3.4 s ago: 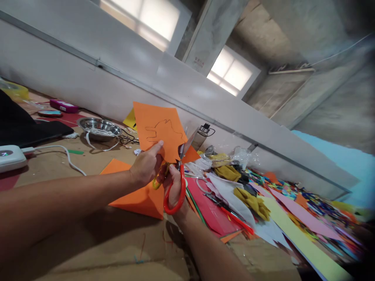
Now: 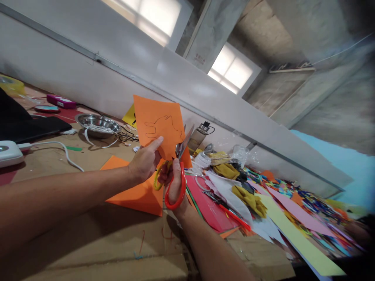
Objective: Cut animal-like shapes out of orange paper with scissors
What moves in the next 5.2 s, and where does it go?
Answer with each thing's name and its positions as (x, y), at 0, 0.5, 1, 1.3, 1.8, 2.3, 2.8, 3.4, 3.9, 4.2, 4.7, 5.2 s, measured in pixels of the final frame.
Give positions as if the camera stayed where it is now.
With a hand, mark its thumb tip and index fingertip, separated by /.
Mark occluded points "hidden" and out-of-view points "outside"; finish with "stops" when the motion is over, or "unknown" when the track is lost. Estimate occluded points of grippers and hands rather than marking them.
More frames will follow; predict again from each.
orange paper with animal outline: (161, 127) (161, 126) (162, 123) (163, 121) (163, 119) (165, 115) (166, 113) stops
left hand: (162, 135)/(164, 122) (161, 135)/(168, 128) (159, 130)/(166, 126) (158, 125)/(165, 120) (161, 121)/(164, 114) (163, 127)/(163, 120) stops

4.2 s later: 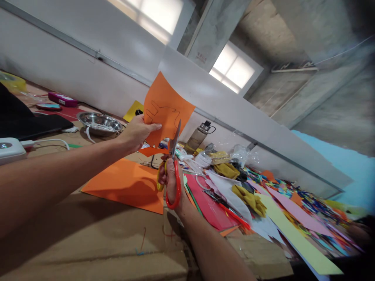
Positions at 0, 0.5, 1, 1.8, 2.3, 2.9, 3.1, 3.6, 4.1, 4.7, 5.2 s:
left hand: (164, 125)/(166, 119) (165, 124)/(164, 118) (164, 124)/(164, 118) (171, 128)/(167, 119) (169, 125)/(165, 118) (170, 127)/(167, 118) (169, 128)/(166, 120) (170, 130)/(167, 122) stops
right hand: (165, 157)/(162, 160) (166, 157)/(162, 161) (166, 157)/(162, 161) (168, 157)/(161, 160) (166, 157)/(161, 161) (165, 157)/(161, 160) (167, 157)/(160, 160) (169, 157)/(161, 160) (170, 157)/(162, 161) (173, 158)/(162, 159) (174, 157)/(162, 160)

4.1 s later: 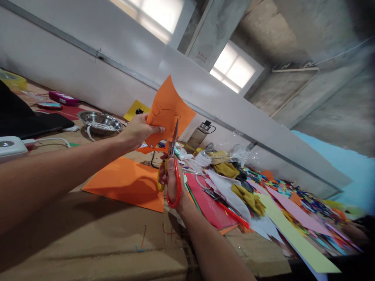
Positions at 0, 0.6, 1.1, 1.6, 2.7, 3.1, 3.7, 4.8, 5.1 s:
orange paper with animal outline: (171, 113) (171, 114) (169, 117) (168, 120) (168, 124) (168, 129) (170, 127) (170, 131) (170, 132)
scissors with red and yellow handles: (172, 161) (172, 161) (173, 161) (174, 162) (174, 162) (176, 162) (178, 160) (180, 162) (180, 162)
left hand: (168, 130)/(166, 123) (169, 132)/(168, 125) (169, 131)/(167, 125) (167, 133)/(165, 127) (168, 137)/(165, 124) (165, 126)/(165, 126) (161, 133)/(163, 129) (165, 136)/(166, 130) (165, 138)/(167, 132)
right hand: (171, 156)/(162, 160) (173, 157)/(162, 158) (174, 156)/(163, 159) (176, 156)/(164, 158) (170, 160)/(168, 159) (169, 158)/(168, 161) (171, 160)/(172, 164) stops

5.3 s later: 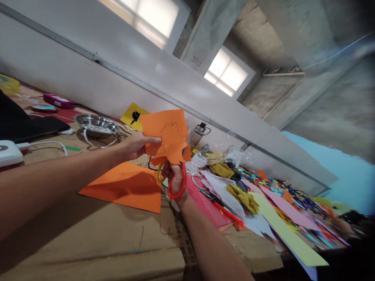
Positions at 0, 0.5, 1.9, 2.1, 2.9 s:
orange paper with animal outline: (166, 134) (167, 136) (169, 142) stops
left hand: (163, 142)/(164, 136) (164, 145)/(165, 138) (168, 157)/(168, 151) (169, 158)/(168, 153) (169, 161)/(169, 156)

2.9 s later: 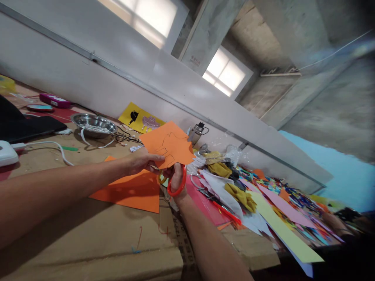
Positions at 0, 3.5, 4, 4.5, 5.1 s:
orange paper with animal outline: (168, 144) (173, 135) (175, 129) (166, 126) (166, 128)
scissors with red and yellow handles: (175, 170) (174, 171) (177, 165) (178, 163) (178, 161)
left hand: (167, 161)/(168, 156) (180, 149)/(181, 150) (175, 133)/(170, 143) (166, 133)/(171, 129) (167, 135)/(168, 128)
right hand: (171, 160)/(170, 165) (177, 153)/(169, 162) (174, 156)/(167, 164) unknown

